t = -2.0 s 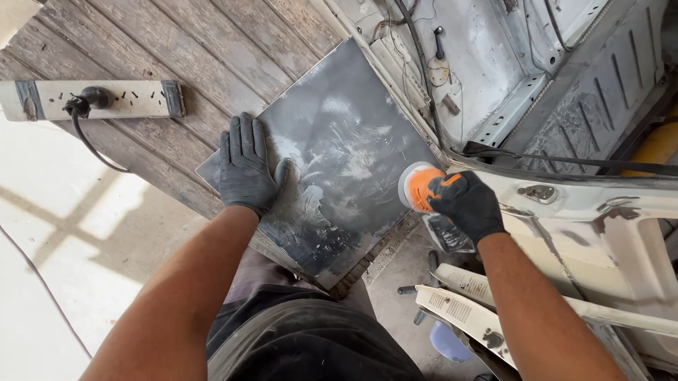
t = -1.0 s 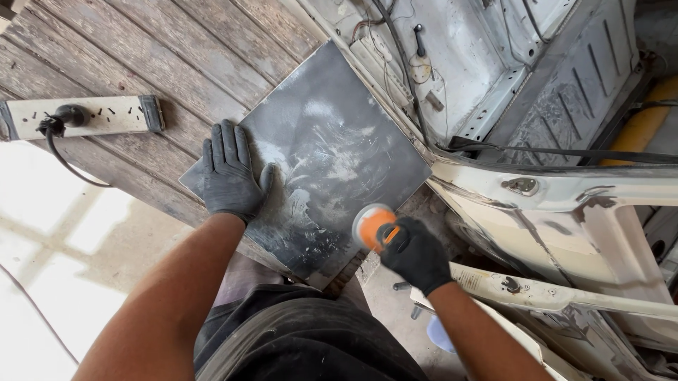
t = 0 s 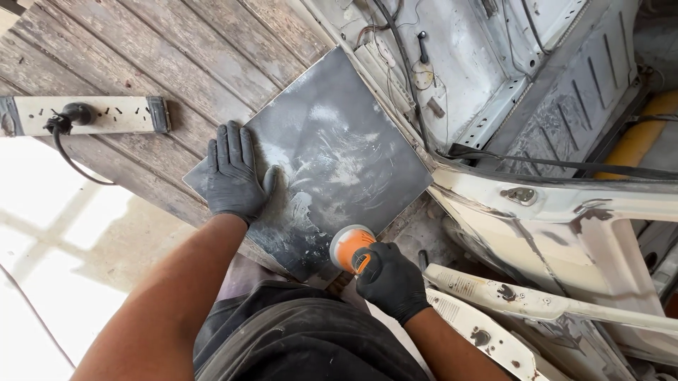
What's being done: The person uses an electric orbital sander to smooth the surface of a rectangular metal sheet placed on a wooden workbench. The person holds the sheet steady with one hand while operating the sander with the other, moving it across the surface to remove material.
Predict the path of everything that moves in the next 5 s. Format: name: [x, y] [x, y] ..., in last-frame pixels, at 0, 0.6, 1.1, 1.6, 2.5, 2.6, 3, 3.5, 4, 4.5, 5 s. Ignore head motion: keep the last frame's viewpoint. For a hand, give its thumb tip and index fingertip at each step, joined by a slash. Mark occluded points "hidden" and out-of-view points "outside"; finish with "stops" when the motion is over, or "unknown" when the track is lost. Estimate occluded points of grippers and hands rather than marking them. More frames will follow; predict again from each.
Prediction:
orange and black orbital sander: [357, 252] [396, 217] [390, 224] [355, 250] [432, 192] [424, 206] [399, 212] [393, 190] [357, 218] [406, 176] [367, 204]
right hand: [371, 263]/[371, 251] [403, 218]/[413, 219] [394, 233]/[403, 224] [369, 261]/[367, 248] [433, 206]/[458, 190] [424, 222]/[437, 214] [396, 229]/[416, 220] [387, 209]/[410, 184] [347, 244]/[374, 208] [408, 188]/[430, 169] [366, 221]/[384, 201]

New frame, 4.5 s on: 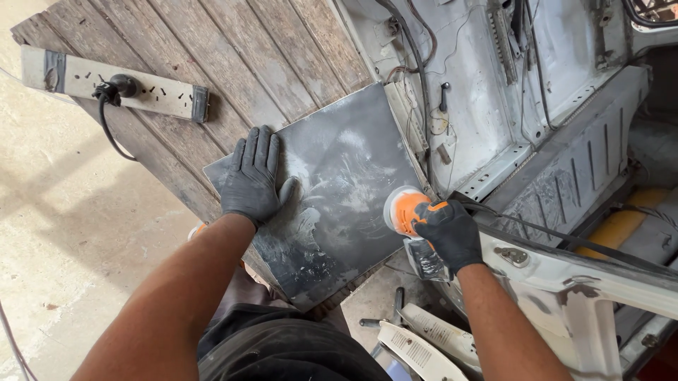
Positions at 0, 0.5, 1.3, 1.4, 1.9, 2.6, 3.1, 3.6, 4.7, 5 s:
orange and black orbital sander: [413, 214] [372, 233] [405, 216] [408, 201] [381, 169] [325, 196] [344, 253] [336, 210] [300, 146] [305, 158]
left hand: [294, 181]/[277, 136] [294, 183]/[277, 136] [295, 181]/[277, 136] [295, 181]/[277, 136] [297, 180]/[281, 135] [288, 177]/[283, 139] [285, 174]/[280, 140] [279, 175]/[280, 140] [285, 170]/[268, 130] [292, 178]/[267, 134]
right hand: [413, 226]/[437, 212] [368, 249]/[389, 233] [401, 228]/[427, 212] [402, 213]/[428, 195] [376, 181]/[403, 158] [319, 215]/[340, 192] [348, 265]/[360, 251] [344, 213]/[353, 202] [298, 162]/[322, 134] [300, 174]/[325, 148]

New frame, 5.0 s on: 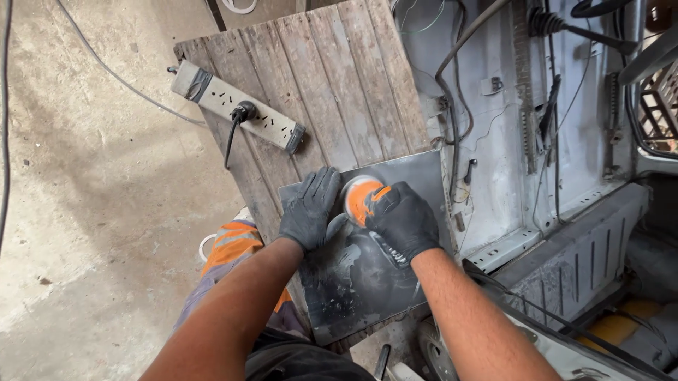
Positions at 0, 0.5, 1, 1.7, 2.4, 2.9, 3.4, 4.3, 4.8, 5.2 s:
orange and black orbital sander: [369, 202] [374, 214] [377, 225] [374, 221] [369, 203] [366, 185] [404, 187] [422, 266] [362, 304] [424, 288]
right hand: [364, 215]/[387, 198] [370, 233]/[391, 213] [371, 243]/[394, 222] [371, 239]/[390, 220] [366, 224]/[383, 202] [371, 181]/[379, 181] [398, 197]/[422, 183] [427, 281]/[435, 279] [370, 319]/[370, 308] [425, 309]/[432, 299]

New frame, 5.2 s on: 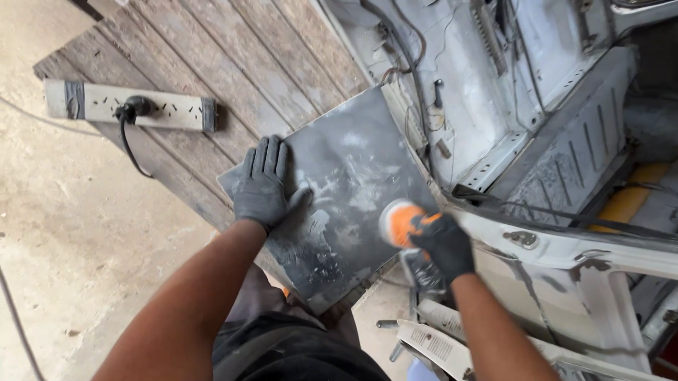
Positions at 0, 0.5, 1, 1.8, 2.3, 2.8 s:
orange and black orbital sander: [409, 225] [420, 227] [387, 252] outside outside outside
left hand: [308, 192]/[286, 144] [297, 235]/[243, 203] [302, 297]/[260, 265] [172, 327]/[140, 289] unknown
right hand: [415, 245]/[420, 233] [413, 236]/[435, 214] [380, 255]/[385, 230] outside/[469, 378] outside/[446, 374] outside/[383, 374]

